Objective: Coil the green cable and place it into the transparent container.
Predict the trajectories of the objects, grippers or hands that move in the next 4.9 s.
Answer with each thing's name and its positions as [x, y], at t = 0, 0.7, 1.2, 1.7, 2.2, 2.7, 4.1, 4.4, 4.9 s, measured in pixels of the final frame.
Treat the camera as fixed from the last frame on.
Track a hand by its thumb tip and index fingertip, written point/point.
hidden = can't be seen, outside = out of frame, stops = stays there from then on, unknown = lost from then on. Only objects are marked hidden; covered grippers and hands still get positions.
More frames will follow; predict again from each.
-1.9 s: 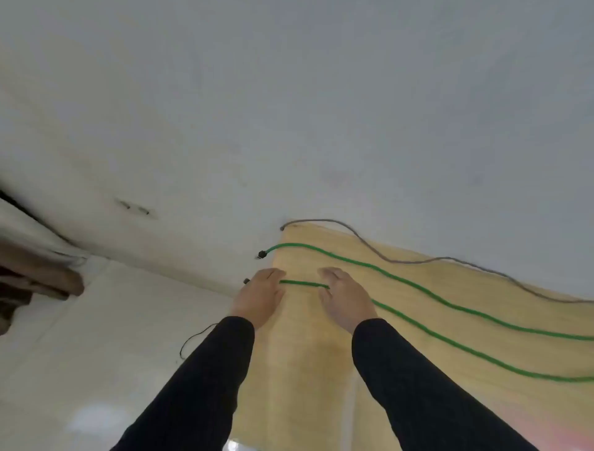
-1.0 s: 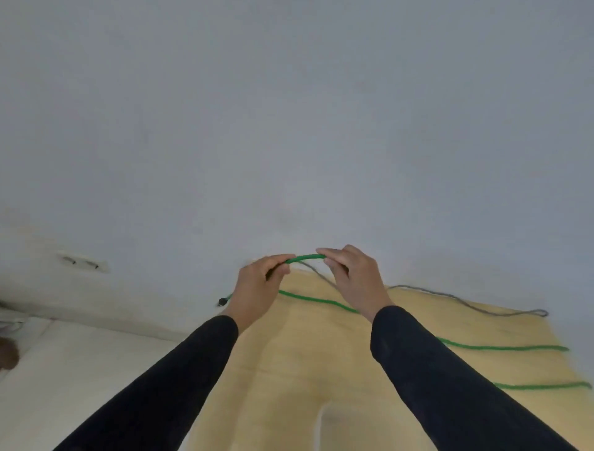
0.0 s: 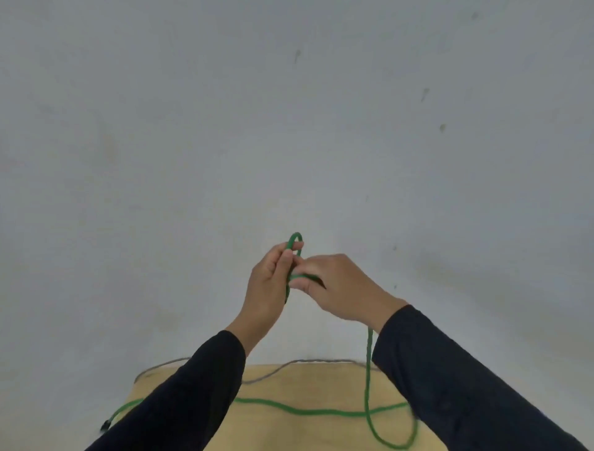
green ethernet cable: [311, 277] [245, 252] [300, 242] [284, 236] [261, 254] [285, 265] [263, 259] [263, 263] [252, 374]
left hand: [286, 250]/[305, 248] [220, 153]/[236, 136] [266, 230]/[308, 234] [244, 197]/[289, 197] [250, 231]/[276, 238] [251, 233]/[281, 223] [237, 231]/[256, 222] [238, 238]/[255, 225] [226, 351]/[239, 333]
right hand: [290, 279]/[292, 289] [250, 280]/[245, 273] [296, 227]/[288, 227] [299, 227]/[285, 217] [255, 266]/[258, 262] [300, 224]/[280, 232] [280, 251]/[263, 251] [282, 245]/[277, 230] [266, 355]/[252, 348]

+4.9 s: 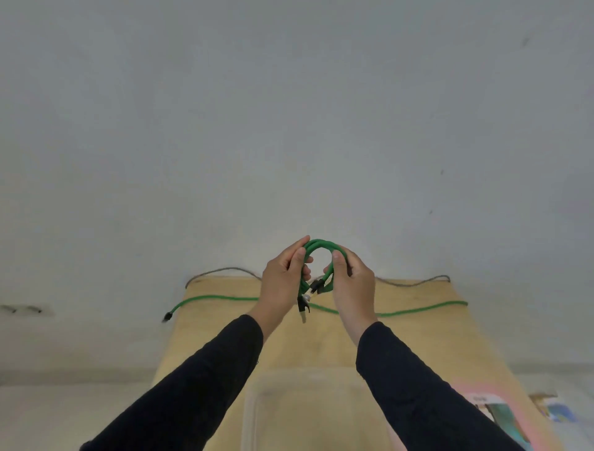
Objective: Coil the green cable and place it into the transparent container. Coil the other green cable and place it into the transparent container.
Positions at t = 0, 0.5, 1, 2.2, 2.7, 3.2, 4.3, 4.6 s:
green ethernet cable: [323, 268] [312, 396] [300, 418] [301, 420] [301, 420] [301, 420] hidden hidden
green ethernet cable: [320, 308] [320, 308] [320, 308] [320, 308] [320, 308] [323, 299] [314, 217] [390, 239]
left hand: [301, 249]/[309, 236] [290, 375]/[296, 357] [278, 397]/[286, 384] [208, 343]/[208, 333] [195, 300]/[198, 287] [202, 271]/[211, 263] [297, 127]/[311, 114] [345, 176]/[360, 177]
right hand: [339, 251]/[325, 246] [327, 375]/[314, 380] [311, 404]/[311, 393] [255, 339]/[255, 317] [226, 302]/[225, 287] [237, 276]/[229, 265] [329, 222]/[317, 198] [357, 179]/[347, 168]

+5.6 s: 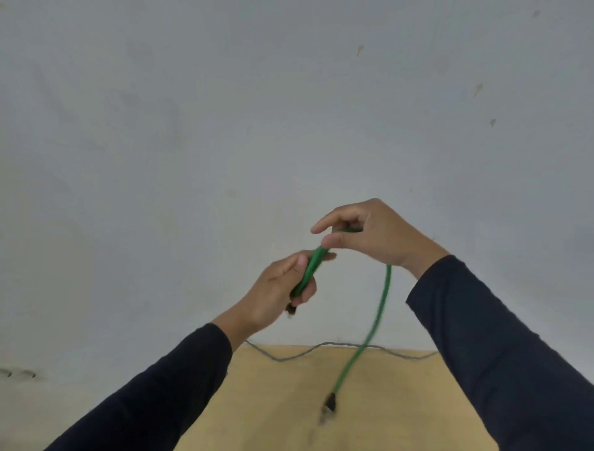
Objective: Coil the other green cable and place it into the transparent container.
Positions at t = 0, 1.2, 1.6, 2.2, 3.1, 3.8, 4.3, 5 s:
green ethernet cable: [325, 251] [321, 259] [299, 255] [314, 273] [298, 258] [322, 404] outside outside
left hand: [305, 251]/[333, 256] [293, 227]/[315, 229] [274, 225]/[296, 222] [294, 248]/[312, 240] [277, 236]/[292, 224] [302, 377]/[314, 364] outside outside
right hand: [318, 239]/[311, 231] [325, 221]/[310, 217] [334, 242]/[317, 222] [351, 227]/[335, 219] [315, 247]/[317, 227] [339, 387]/[333, 361] outside outside

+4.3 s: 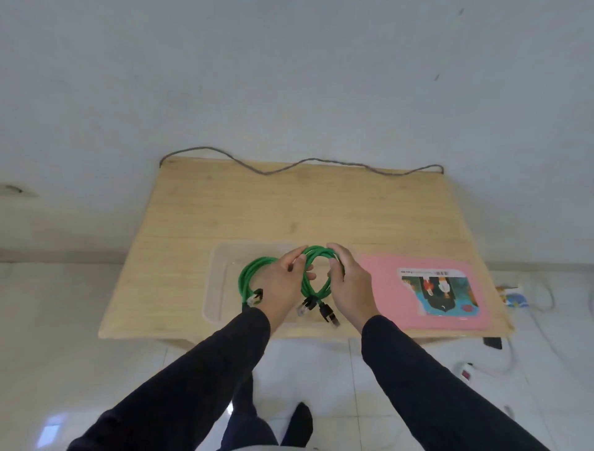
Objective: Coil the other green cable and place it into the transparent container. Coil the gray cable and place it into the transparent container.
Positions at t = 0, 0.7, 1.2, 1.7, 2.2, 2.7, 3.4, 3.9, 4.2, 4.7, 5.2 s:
gray ethernet cable: [306, 160] [306, 160] [306, 160] [306, 160] [306, 160] [288, 188] [261, 83] [314, 39] [341, 1] [277, 75] [303, 52]
left hand: [300, 254]/[307, 245] [302, 257]/[302, 253] [297, 276]/[299, 269] [238, 203]/[239, 195] [156, 155]/[159, 147] [159, 155]/[167, 156] [159, 51]/[175, 54] outside outside outside outside
right hand: [334, 259]/[326, 243] [329, 263]/[326, 251] [323, 276]/[326, 260] [271, 206]/[271, 182] [197, 154]/[194, 141] [198, 160]/[187, 150] [246, 57]/[236, 44] [327, 17]/outside outside [283, 63]/[273, 44] outside

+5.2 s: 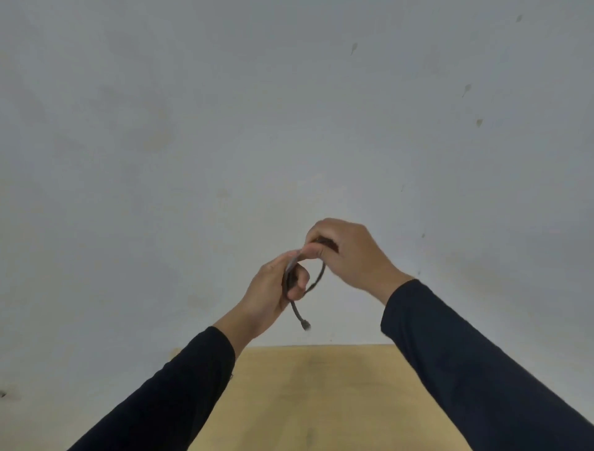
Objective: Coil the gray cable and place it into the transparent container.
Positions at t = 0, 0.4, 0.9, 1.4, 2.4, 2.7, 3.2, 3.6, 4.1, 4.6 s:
gray ethernet cable: [308, 268] [313, 268] [310, 255] [286, 247] [303, 254] [282, 245] [314, 288] [308, 237] [292, 255] [309, 267]
left hand: [294, 254]/[317, 260] [290, 248]/[309, 262] [280, 235]/[299, 243] [266, 225]/[287, 230] [278, 235]/[301, 244] [268, 217]/[286, 224] [299, 267]/[320, 284] [276, 211]/[314, 219] [286, 234]/[301, 250] [292, 245]/[311, 261]
right hand: [303, 244]/[307, 250] [315, 233]/[312, 245] [328, 236]/[312, 243] [287, 279]/[294, 289] [332, 244]/[316, 240] [288, 302]/[280, 292] [304, 256]/[305, 260] [322, 250]/[308, 261] [284, 291]/[294, 300] [321, 240]/[303, 235]

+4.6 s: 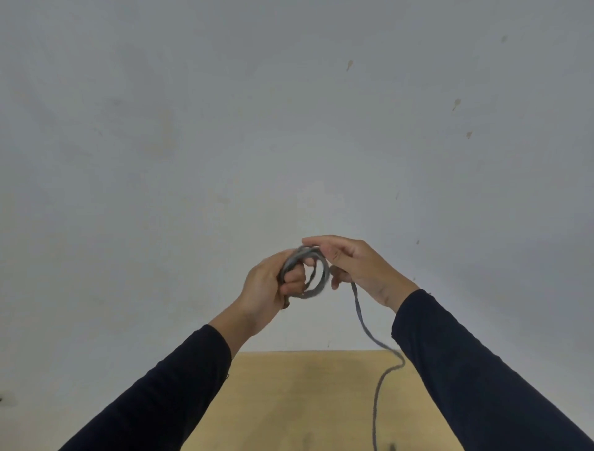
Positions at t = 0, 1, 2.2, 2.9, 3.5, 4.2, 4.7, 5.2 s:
gray ethernet cable: [306, 272] [311, 304] [286, 235] [253, 245] [294, 293] [283, 264] [291, 271] [287, 278]
left hand: [290, 250]/[308, 265] [317, 262]/[320, 294] [258, 212]/[272, 223] [239, 227]/[255, 227] [266, 255]/[294, 289] [285, 258]/[282, 270] [272, 235]/[300, 252] [275, 252]/[287, 260]
right hand: [318, 245]/[300, 240] [321, 278]/[308, 286] [295, 284]/[286, 275] [268, 297]/[272, 317] [293, 256]/[286, 262] [273, 290]/[279, 293] [307, 238]/[279, 248] [292, 261]/[281, 264]

